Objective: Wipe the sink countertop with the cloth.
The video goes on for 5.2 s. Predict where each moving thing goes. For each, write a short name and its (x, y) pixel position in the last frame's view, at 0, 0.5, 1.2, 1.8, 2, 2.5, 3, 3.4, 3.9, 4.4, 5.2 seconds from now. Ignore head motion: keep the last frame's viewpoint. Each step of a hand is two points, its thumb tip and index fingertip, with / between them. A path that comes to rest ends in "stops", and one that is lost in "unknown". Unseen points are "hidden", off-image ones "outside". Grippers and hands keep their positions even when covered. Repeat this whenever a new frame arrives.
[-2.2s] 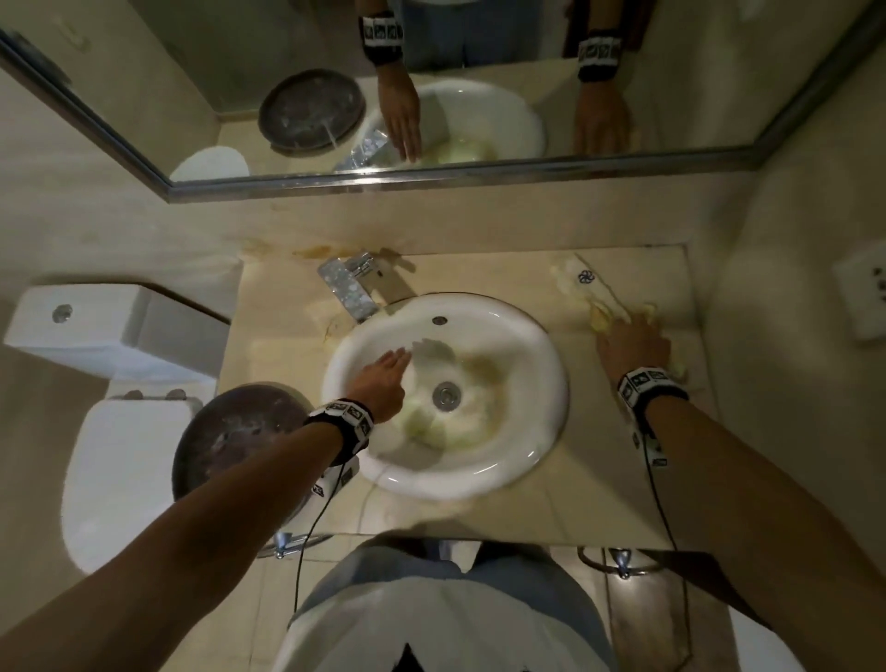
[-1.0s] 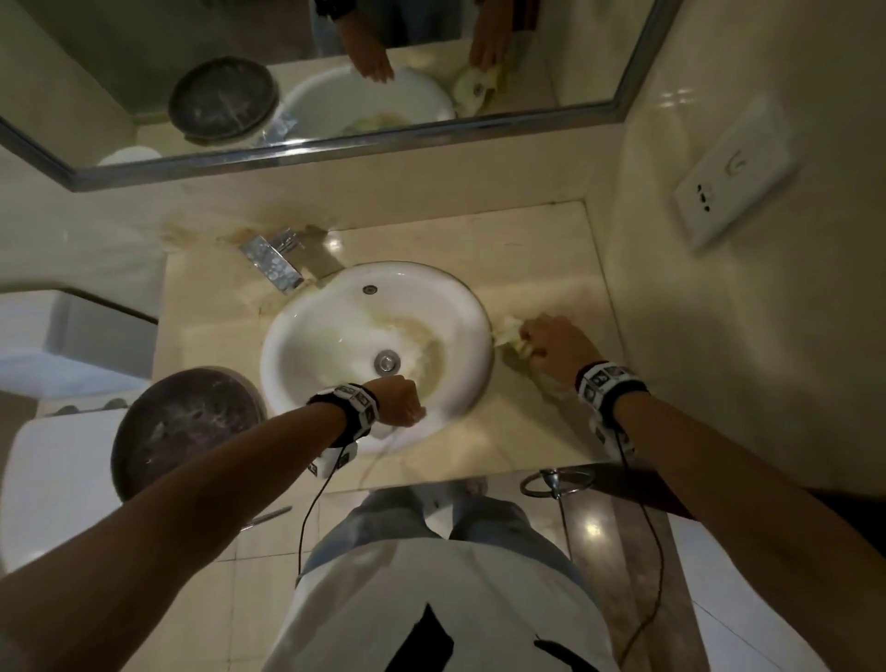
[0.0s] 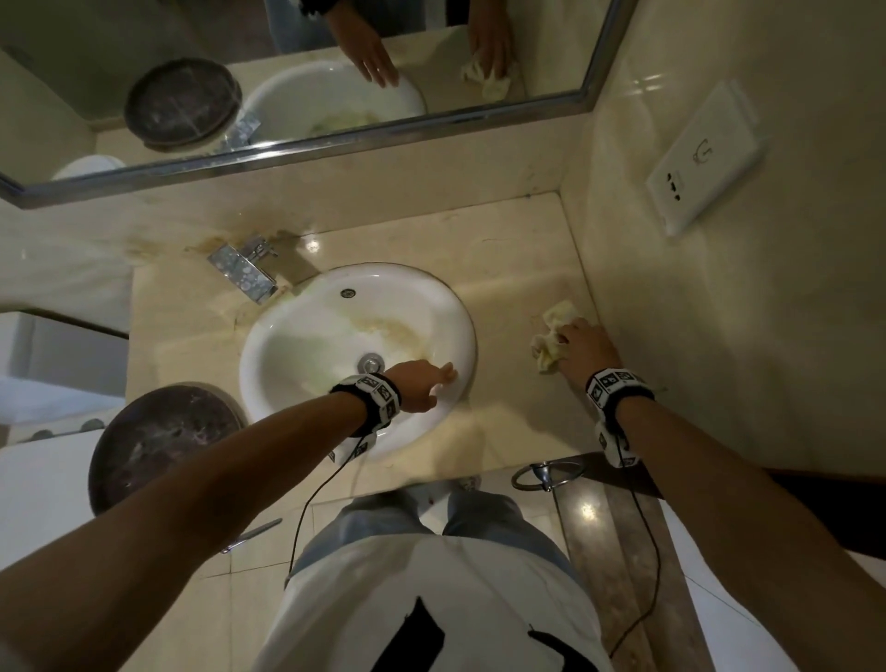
pale yellow cloth: (554, 337) (469, 403) (410, 461) (531, 401) (559, 401) (572, 366) (548, 288) (539, 227) (500, 229) (470, 252) (355, 375)
left hand: (432, 395)/(451, 364) (392, 407)/(403, 391) (331, 437)/(350, 433) (389, 402)/(413, 384) (422, 396)/(448, 373) (423, 375)/(453, 353) (420, 343)/(445, 311) (409, 339)/(422, 313) (394, 313)/(406, 290) (381, 326)/(393, 303) (343, 377)/(339, 352)
right hand: (556, 358)/(559, 341) (488, 446)/(478, 424) (441, 469)/(418, 466) (538, 423)/(538, 395) (560, 434)/(569, 408) (552, 392)/(582, 370) (521, 309)/(558, 282) (508, 251)/(546, 213) (475, 266)/(502, 222) (452, 291)/(464, 262) (361, 381)/(346, 368)

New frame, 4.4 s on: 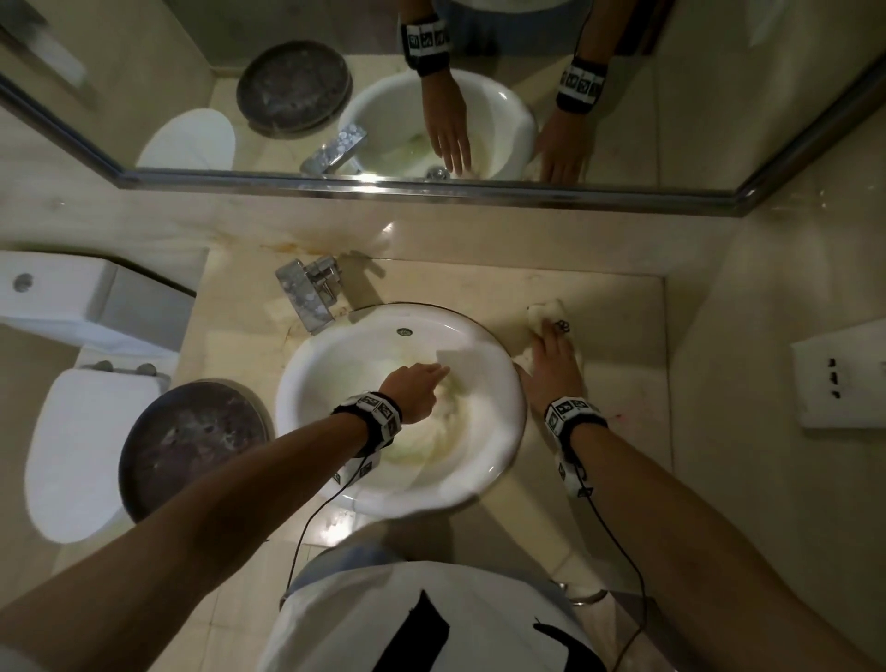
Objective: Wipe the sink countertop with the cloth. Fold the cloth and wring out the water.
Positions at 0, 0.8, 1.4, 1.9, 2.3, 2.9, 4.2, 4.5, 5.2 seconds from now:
pale yellow cloth: (545, 327) (389, 432) (368, 412) (359, 403) (356, 399) (356, 421) (342, 391) (343, 402) (328, 359)
left hand: (429, 387)/(448, 362) (376, 433)/(379, 401) (347, 408)/(335, 411) (307, 381)/(297, 386) (291, 359)/(285, 362) (287, 363)/(281, 367) (319, 350)/(323, 340) (292, 368)/(301, 343) (359, 393)/(323, 381)
right hand: (514, 364)/(535, 334) (392, 444)/(381, 422) (391, 399)/(394, 392) (420, 414)/(438, 414) (441, 391)/(467, 380) (437, 386)/(448, 370) (346, 349)/(346, 322) (395, 344)/(381, 319) (311, 348)/(319, 302)

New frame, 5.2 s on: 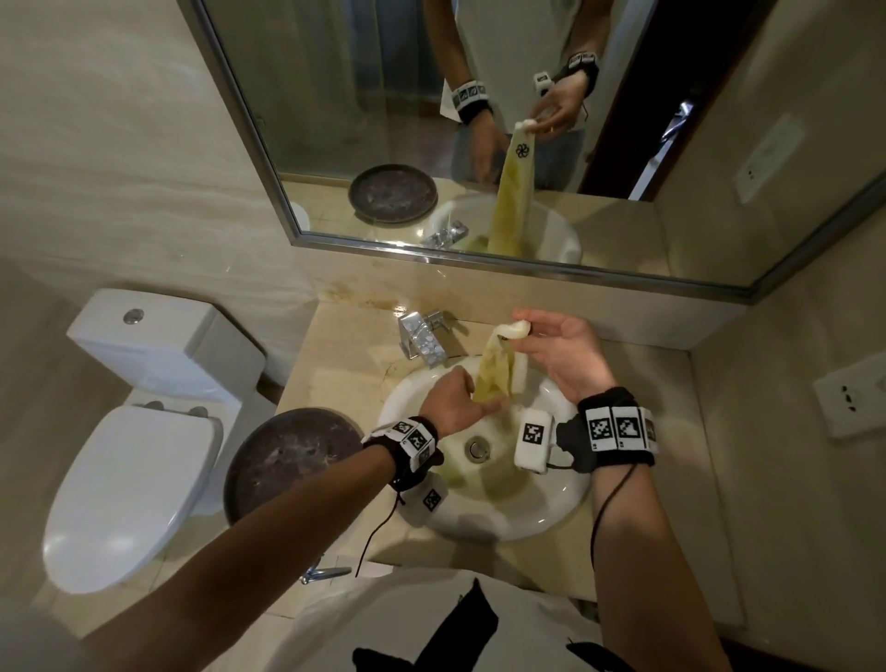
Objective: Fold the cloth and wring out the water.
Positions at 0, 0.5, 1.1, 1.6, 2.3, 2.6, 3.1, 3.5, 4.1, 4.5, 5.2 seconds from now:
pale yellow cloth: (497, 367) (506, 375) (517, 374) (519, 371) (539, 331) (524, 368) (515, 367) (500, 358) (505, 360) (514, 350) (526, 355)
left hand: (505, 401)/(471, 392) (493, 384)/(479, 375) (438, 394)/(449, 390) (441, 313)/(452, 312) (437, 292)/(438, 293) (484, 303)/(494, 306) (509, 323)/(519, 322) (501, 311)/(508, 308) (513, 317)/(494, 283) (501, 315)/(496, 305) (479, 329)/(484, 340)
right hand: (509, 350)/(512, 320) (514, 310)/(519, 327) (572, 278)/(570, 293) (622, 296)/(611, 327) (680, 292)/(663, 305) (578, 291)/(570, 308) (536, 301)/(538, 301) (526, 309)/(526, 306) (516, 324)/(510, 302) (528, 307)/(530, 303) (565, 299)/(571, 297)

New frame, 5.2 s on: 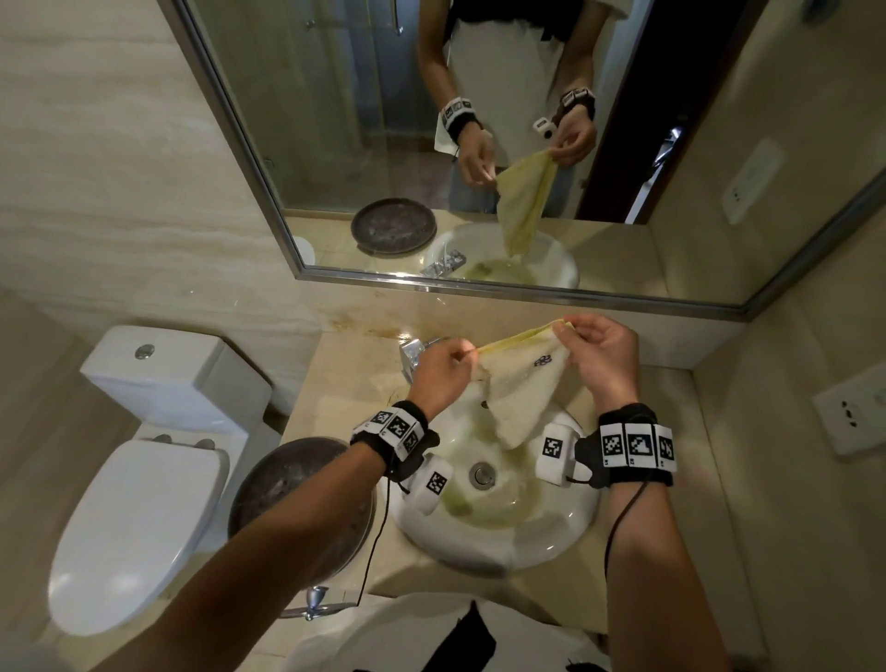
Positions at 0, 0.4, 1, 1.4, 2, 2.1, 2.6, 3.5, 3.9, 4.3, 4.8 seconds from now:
pale yellow cloth: (522, 380) (504, 373) (494, 397) (504, 393) (490, 390) (497, 389) (495, 399) (500, 412) (488, 402) (498, 381) (508, 356)
left hand: (476, 355)/(481, 366) (469, 332)/(471, 343) (454, 370)/(480, 368) (466, 381)/(459, 375) (459, 361)/(471, 358) (459, 369)/(477, 373) (434, 378)/(460, 374) (506, 380)/(496, 370) (502, 372)/(482, 333) (502, 387)/(487, 329) (510, 390)/(505, 370)
right hand: (557, 324)/(563, 321) (544, 349)/(556, 349) (547, 359)/(562, 359) (546, 364)/(562, 358) (525, 366)/(532, 360) (529, 366)/(534, 361) (513, 363)/(519, 368) (508, 357)/(501, 361) (499, 365)/(491, 363) (514, 335)/(508, 332) (540, 284)/(531, 289)

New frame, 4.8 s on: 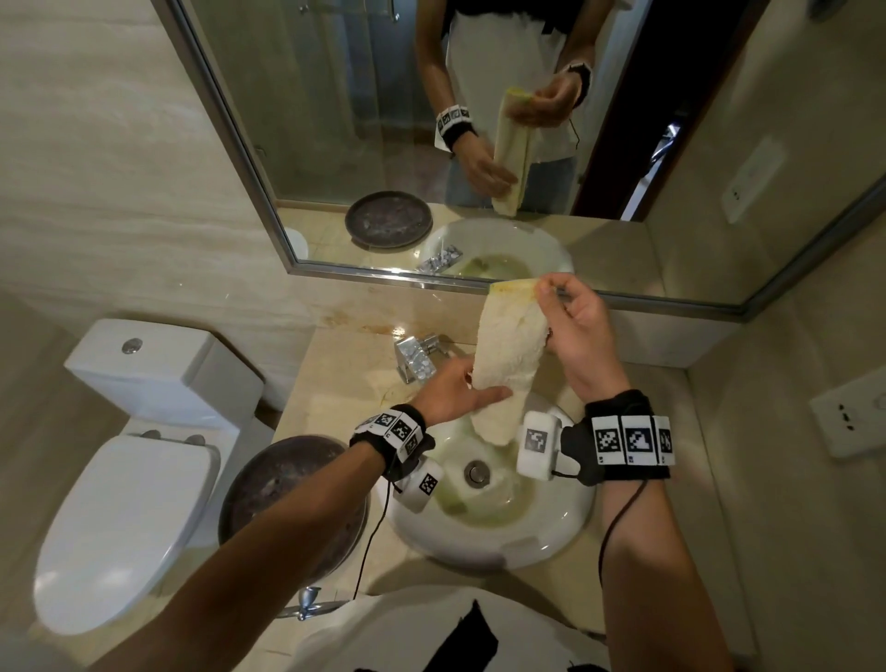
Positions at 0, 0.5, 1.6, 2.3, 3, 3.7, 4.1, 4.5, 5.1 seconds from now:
pale yellow cloth: (507, 358) (524, 372) (479, 367) (485, 375) (477, 406) (501, 421) (525, 448) (530, 453) (529, 461)
left hand: (508, 391)/(503, 371) (478, 423)/(475, 421) (444, 340)/(465, 356) (484, 413)/(486, 391) (479, 425)/(481, 416) (494, 457)/(492, 434) (488, 440)/(502, 423) (523, 469)/(513, 439) (544, 501)/(525, 488)
right hand: (541, 285)/(532, 290) (596, 314)/(589, 316) (472, 378)/(480, 355) (508, 345)/(497, 333) (493, 365)/(490, 365) (507, 377)/(517, 402) (532, 424)/(518, 434) (533, 418)/(521, 450) (517, 404)/(544, 434)

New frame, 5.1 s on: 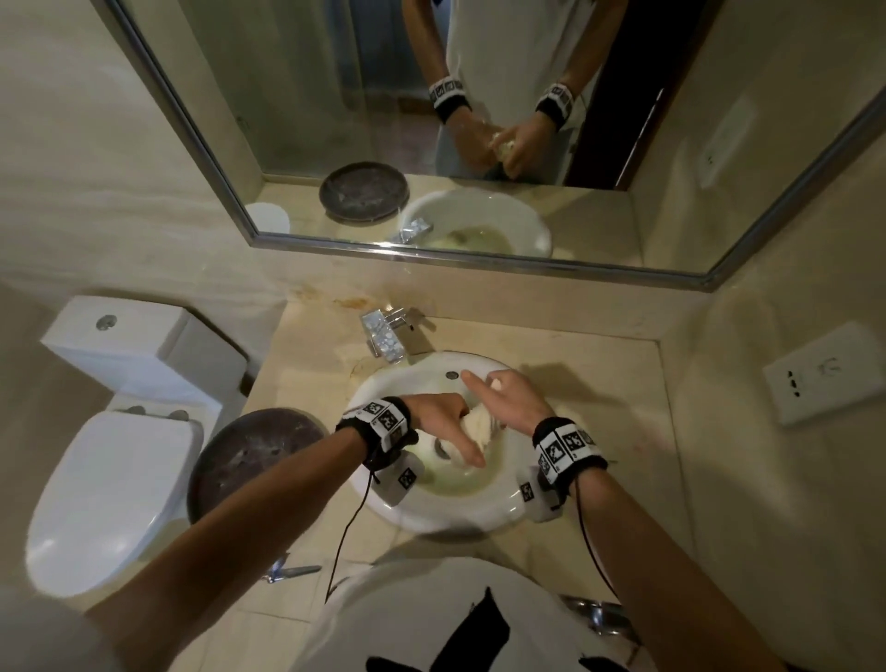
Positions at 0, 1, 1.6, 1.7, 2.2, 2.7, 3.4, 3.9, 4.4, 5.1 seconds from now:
pale yellow cloth: (475, 428) (455, 407) (449, 417) (447, 417) (443, 421) (435, 416) (423, 403) (437, 402) (445, 409) (440, 422)
left hand: (485, 467)/(471, 455) (438, 426)/(441, 409) (435, 414)/(439, 401) (434, 408)/(443, 394) (427, 407)/(437, 392) (424, 436)/(422, 430) (433, 441)/(444, 434) (439, 425)/(431, 417) (432, 422)/(427, 412) (427, 415)/(426, 405)
right hand: (464, 372)/(493, 402) (469, 385)/(472, 400) (459, 414)/(452, 419) (458, 414)/(449, 419) (445, 422)/(437, 424) (454, 401)/(454, 404) (418, 369)/(434, 381) (442, 367)/(446, 382) (457, 388)/(455, 405) (450, 420)/(446, 430)

